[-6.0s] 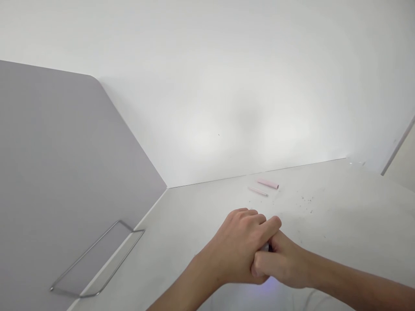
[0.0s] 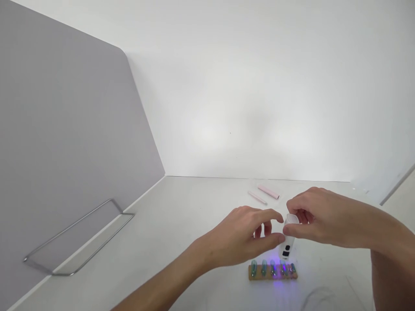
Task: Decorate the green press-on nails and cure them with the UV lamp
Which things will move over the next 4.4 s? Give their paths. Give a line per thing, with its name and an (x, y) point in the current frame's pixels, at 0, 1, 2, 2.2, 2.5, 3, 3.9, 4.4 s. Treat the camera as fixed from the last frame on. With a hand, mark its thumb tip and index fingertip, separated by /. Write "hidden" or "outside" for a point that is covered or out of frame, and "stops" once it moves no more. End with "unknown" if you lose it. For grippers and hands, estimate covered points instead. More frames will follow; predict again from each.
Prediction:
white handheld UV nail lamp: (289, 237) (265, 227) (270, 231) (270, 230) (269, 230) (270, 231) (290, 238) (290, 239)
left hand: (283, 242)/(283, 233) (258, 243)/(255, 231) (266, 249)/(264, 237) (266, 247)/(260, 236) (262, 245)/(261, 236) (271, 247)/(269, 240) (283, 243)/(286, 240) (281, 240)/(284, 238)
right hand: (293, 225)/(316, 221) (282, 225)/(295, 245) (286, 229)/(297, 231) (286, 230)/(297, 229) (284, 229)/(294, 228) (286, 229)/(297, 232) (297, 225)/(321, 223) (297, 225)/(319, 225)

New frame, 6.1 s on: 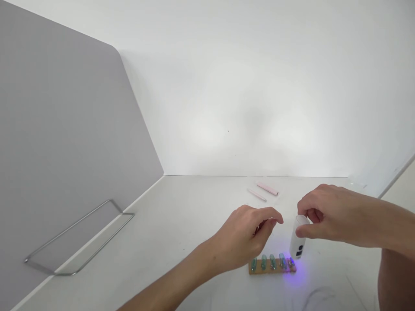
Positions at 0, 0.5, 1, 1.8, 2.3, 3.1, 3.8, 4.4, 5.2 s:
white handheld UV nail lamp: (299, 238) (291, 237) (294, 234) (293, 233) (285, 231) (283, 232) (289, 239) (282, 232) (279, 229)
left hand: (267, 222)/(282, 233) (266, 216)/(282, 222) (265, 211)/(279, 217) (264, 213)/(277, 218) (265, 209)/(278, 215) (255, 194)/(266, 201) (252, 196)/(263, 204) (254, 197)/(265, 205) (253, 201)/(264, 209)
right hand: (305, 226)/(327, 218) (301, 226)/(323, 223) (299, 225)/(322, 223) (299, 225)/(323, 227) (301, 222)/(311, 234) (301, 227)/(305, 235) (304, 228)/(311, 235) (294, 224)/(302, 232) (294, 221)/(306, 231)

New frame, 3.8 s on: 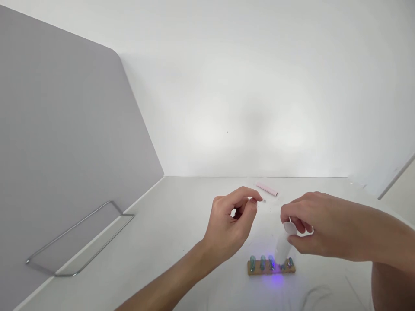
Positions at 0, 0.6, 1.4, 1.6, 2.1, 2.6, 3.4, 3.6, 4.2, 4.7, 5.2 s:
white handheld UV nail lamp: (285, 243) (278, 236) (275, 233) (287, 235) (284, 236) (277, 233) (287, 239) (275, 239) (285, 240) (281, 233) (274, 233)
left hand: (249, 200)/(260, 209) (251, 202)/(262, 210) (250, 206)/(261, 214) (249, 206)/(260, 214) (252, 204)/(263, 213) (252, 206)/(263, 213) (255, 212)/(266, 217) (258, 216)/(270, 221) (265, 227)/(274, 228) (281, 240)/(277, 233) (275, 245)/(273, 238)
right hand: (299, 232)/(306, 239) (290, 228)/(298, 236) (290, 225)/(301, 235) (293, 225)/(305, 235) (293, 227)/(303, 237) (289, 223)/(302, 234) (293, 230)/(303, 239) (288, 229)/(298, 237) (292, 228)/(301, 237) (288, 224)/(300, 238) (287, 228)/(302, 237)

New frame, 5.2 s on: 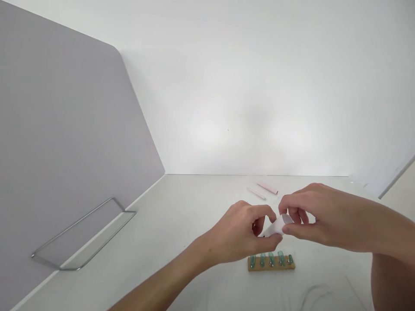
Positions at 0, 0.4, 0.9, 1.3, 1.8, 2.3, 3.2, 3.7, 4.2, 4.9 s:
white handheld UV nail lamp: (275, 228) (279, 234) (275, 237) (279, 241) (278, 237) (276, 226) (277, 226) (281, 230) stops
left hand: (276, 240)/(274, 234) (279, 239)/(274, 238) (275, 232)/(267, 231) (277, 236)/(279, 230) (283, 232)/(280, 233) (272, 243)/(275, 238) (271, 246)/(272, 239) (277, 238)/(292, 234) (280, 240)/(285, 236) (279, 242)/(292, 238)
right hand: (288, 223)/(304, 232) (291, 222)/(294, 232) (295, 235)/(257, 223) (299, 241)/(272, 237) (300, 234)/(278, 234) (287, 224)/(284, 242) (288, 230)/(282, 244) (290, 225)/(288, 241) (298, 226)/(292, 241) (293, 228)/(294, 240)

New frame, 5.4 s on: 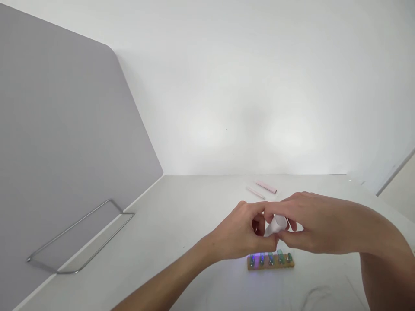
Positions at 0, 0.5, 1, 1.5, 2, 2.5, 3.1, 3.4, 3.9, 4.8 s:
white handheld UV nail lamp: (276, 227) (284, 232) (279, 227) (280, 233) (274, 230) (275, 229) (280, 234) (278, 235) (277, 230) (277, 230)
left hand: (272, 245)/(281, 236) (281, 241)/(280, 238) (279, 242)/(274, 236) (278, 242)/(278, 236) (273, 242)/(271, 237) (272, 242)/(265, 236) (273, 242)/(263, 238) (276, 243)/(263, 239) (274, 243)/(267, 238) (276, 241)/(274, 237)
right hand: (292, 229)/(282, 240) (290, 227)/(280, 241) (295, 227)/(287, 237) (288, 227)/(284, 241) (288, 225)/(284, 239) (284, 224)/(280, 240) (290, 226)/(280, 240) stops

